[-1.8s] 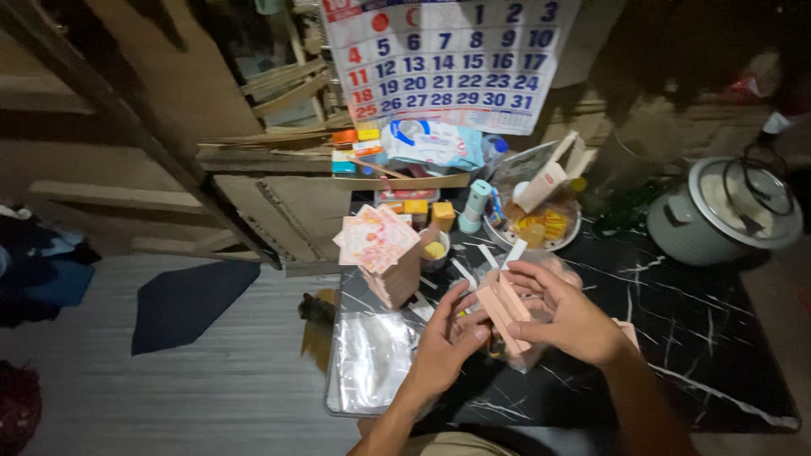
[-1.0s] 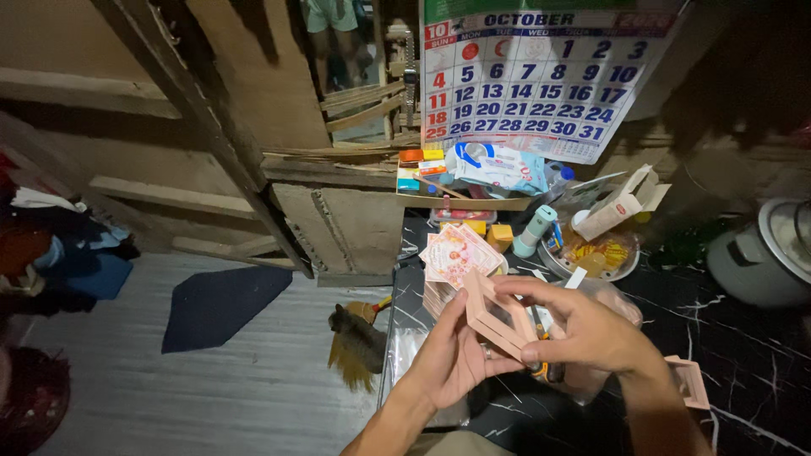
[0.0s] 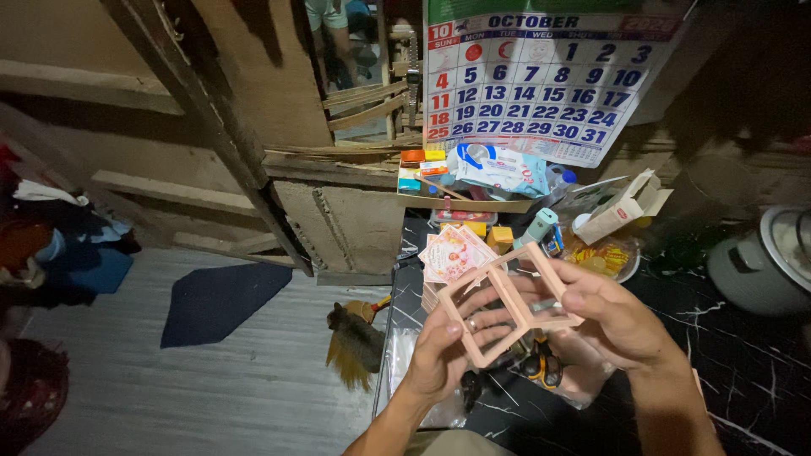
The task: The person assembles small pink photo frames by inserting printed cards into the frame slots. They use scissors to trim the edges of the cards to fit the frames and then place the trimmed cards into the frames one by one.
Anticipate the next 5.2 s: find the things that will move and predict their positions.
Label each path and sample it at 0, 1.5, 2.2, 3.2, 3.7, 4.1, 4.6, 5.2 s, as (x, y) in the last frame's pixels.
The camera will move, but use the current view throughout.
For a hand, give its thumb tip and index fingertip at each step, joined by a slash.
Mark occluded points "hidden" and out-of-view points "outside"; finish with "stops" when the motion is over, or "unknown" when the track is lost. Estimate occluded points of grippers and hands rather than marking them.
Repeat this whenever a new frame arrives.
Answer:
pink hinged photo frame: (509, 304) (542, 266) (540, 252) (485, 243) stops
pink floral printed card: (454, 257) (454, 257) (455, 259) (387, 269) (407, 280) (425, 306) (447, 343) (448, 351)
small bunch of pink floral cards: (466, 255) (466, 255) (468, 259) (410, 281) (429, 304) (440, 333) (459, 378) (449, 377)
left hand: (457, 322)/(483, 276) (456, 305)/(416, 257) (441, 267)/(439, 273) (376, 282)/(380, 270) (393, 289)/(396, 277) (409, 313)/(405, 298) (436, 348)/(435, 334) (426, 355)/(424, 342)
right hand: (569, 294)/(526, 263) (597, 268)/(570, 246) (588, 248)/(565, 242) (532, 222)/(517, 226) (531, 219)/(510, 226) (534, 216)/(509, 224) (531, 297)/(533, 288) (462, 347)/(462, 347)

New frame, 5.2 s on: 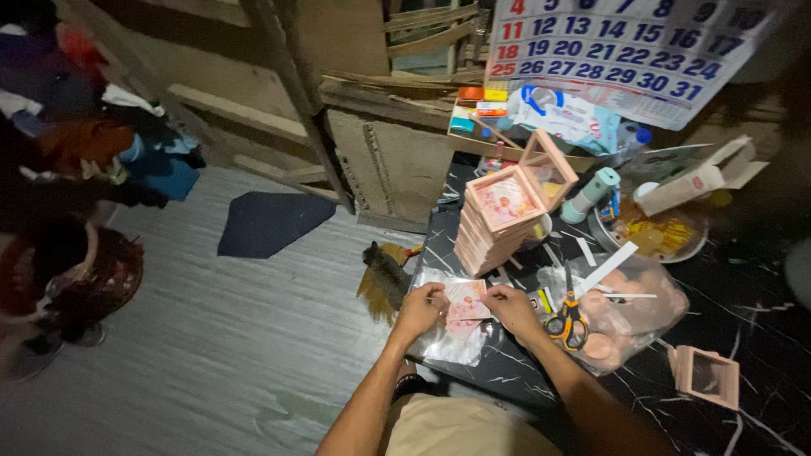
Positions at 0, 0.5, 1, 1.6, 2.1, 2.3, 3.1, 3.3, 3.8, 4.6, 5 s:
pink hinged photo frame: (520, 187) (520, 187) (520, 187) (520, 187) (520, 187) (520, 187) (549, 185) (535, 178) (507, 209) (509, 195) (513, 192)
pink floral printed card: (466, 299) (468, 286) (486, 247) (513, 201) (510, 208) (521, 230) (571, 245) (577, 237) (560, 233) (543, 240) (522, 245)
left hand: (443, 298)/(444, 287) (439, 281)/(441, 271) (455, 233)/(456, 217) (468, 191)/(474, 188) (467, 187)/(468, 183) (468, 168)/(469, 156) (532, 154)/(535, 139) (502, 149)/(503, 137) (466, 195)/(466, 186) (473, 223)/(456, 194) (468, 211)/(456, 190)
right hand: (481, 298)/(481, 298) (492, 287)/(489, 287) (513, 254)/(518, 252) (536, 233)/(531, 222) (530, 238)/(527, 225) (544, 241)/(552, 233) (603, 245)/(595, 234) (612, 242)/(606, 226) (581, 222)/(576, 213) (575, 243)/(579, 220) (549, 241)/(552, 237)

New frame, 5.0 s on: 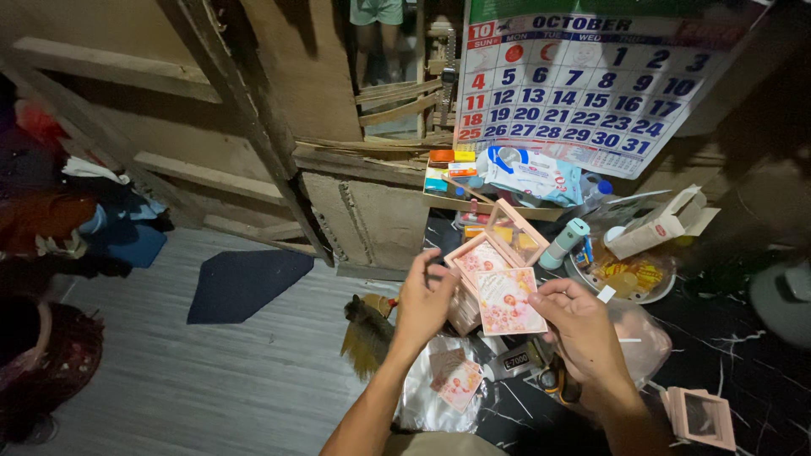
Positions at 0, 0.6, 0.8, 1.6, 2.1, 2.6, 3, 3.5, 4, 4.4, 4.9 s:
pink floral printed card: (511, 301) (478, 269) (465, 283) (488, 270) (486, 268) (491, 267) (485, 267) (479, 260) (469, 264) (462, 260) (455, 258)
orange and black scissors: (554, 372) (554, 372) (554, 372) (554, 372) (554, 372) (554, 372) (566, 361) (561, 343) (573, 335) (598, 298) (518, 324)
left hand: (455, 273)/(441, 251) (446, 254)/(445, 245) (446, 252)/(451, 246) (492, 314)/(487, 279) (490, 308)/(469, 250) (488, 309)/(468, 254) (469, 273)/(445, 249) (459, 270)/(453, 276) (446, 278)/(443, 278) (444, 273)/(445, 257) (463, 280)/(449, 264)
right hand: (536, 297)/(538, 292) (520, 300)/(519, 288) (523, 302)/(519, 294) (538, 294)/(549, 265) (536, 296)/(544, 263) (600, 290)/(606, 272) (560, 361)/(570, 366) (548, 364)/(570, 355) (573, 334)/(564, 330) (572, 333)/(577, 301) (524, 373)/(506, 315)

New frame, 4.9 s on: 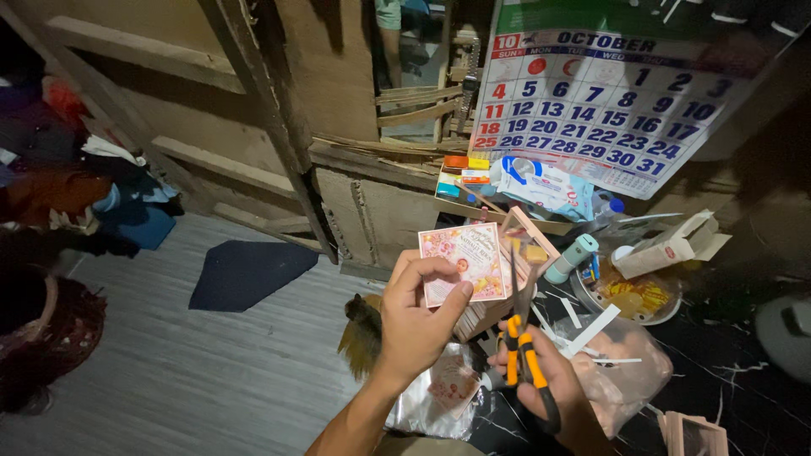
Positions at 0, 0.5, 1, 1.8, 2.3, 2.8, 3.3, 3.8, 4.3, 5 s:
orange and black scissors: (520, 336) (506, 338) (505, 339) (507, 335) stops
left hand: (469, 287)/(456, 270) (482, 295)/(448, 271) (484, 296)/(449, 274) (486, 297)/(450, 276) (485, 297)/(449, 277) (485, 297)/(449, 276) (485, 298)/(449, 276) (486, 298)/(449, 278) (486, 304)/(450, 281) (486, 305)/(450, 283)
right hand: (521, 384)/(507, 325) (506, 391)/(505, 323) (504, 389)/(504, 323) (496, 385)/(500, 325) (493, 379)/(498, 327) (492, 378)/(499, 326) (494, 376)/(500, 327) (492, 372)/(498, 327) (487, 373)/(494, 322) (486, 368)/(490, 320)

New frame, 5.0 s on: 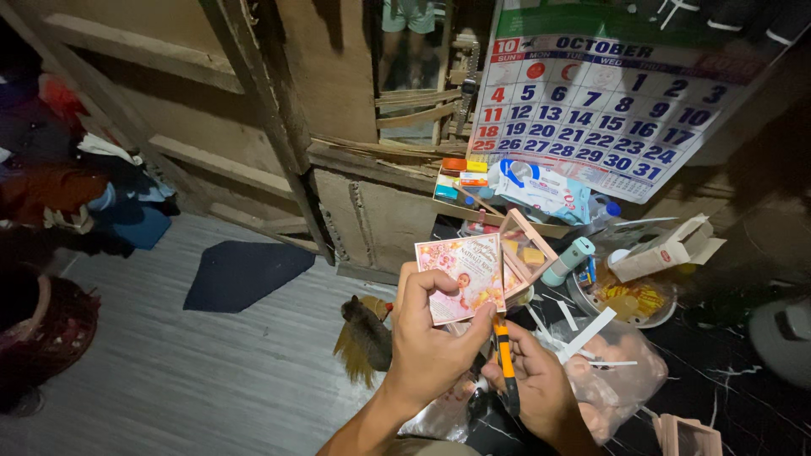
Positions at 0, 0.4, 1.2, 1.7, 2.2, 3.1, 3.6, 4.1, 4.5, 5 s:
pink floral printed card: (460, 279) (461, 279) (465, 285) (467, 288) (463, 292) (428, 264) (469, 271) (483, 273) (491, 274) (491, 277)
orange and black scissors: (503, 333) (503, 334) (506, 332) (511, 338) (507, 334) (465, 364) (464, 380) (464, 383) (465, 381) (459, 372)
left hand: (488, 307)/(452, 285) (487, 309)/(451, 287) (488, 313)/(454, 291) (490, 319)/(454, 295) (488, 324)/(452, 300) (412, 298)/(421, 273) (445, 283)/(435, 252) (460, 274)/(454, 263) (462, 262)/(461, 262) (453, 259)/(452, 250)
right hand: (485, 370)/(489, 322) (486, 377)/(491, 326) (489, 372)/(493, 328) (493, 373)/(500, 320) (490, 367)/(496, 316) (459, 397)/(452, 351) (483, 403)/(478, 376) (477, 407)/(475, 382) (478, 400)/(482, 394) (474, 380)/(477, 382)

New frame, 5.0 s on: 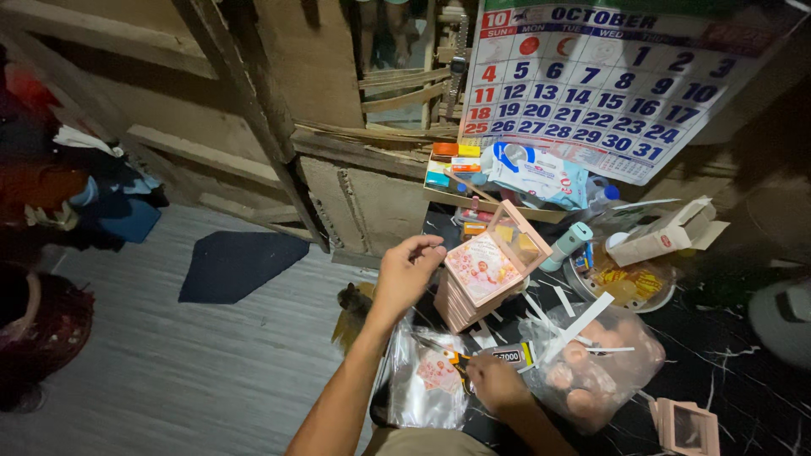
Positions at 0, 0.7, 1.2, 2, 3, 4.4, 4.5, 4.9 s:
pink floral printed card: (483, 267) (485, 267) (486, 268) (487, 268) (484, 270) (435, 255) (431, 255) (410, 248)
left hand: (443, 249)/(443, 240) (452, 262)/(450, 257) (454, 260)/(453, 258) (454, 256)/(450, 254) (438, 254)/(442, 249) (422, 270)/(421, 255) (417, 270)/(418, 252) (415, 272)/(422, 259)
right hand: (470, 368)/(473, 370) (513, 277)/(521, 259) (517, 277)/(522, 262) (520, 273)/(524, 261) (486, 333)/(505, 297) (474, 374)/(474, 367) (478, 373)/(477, 364) (482, 365)/(483, 354)

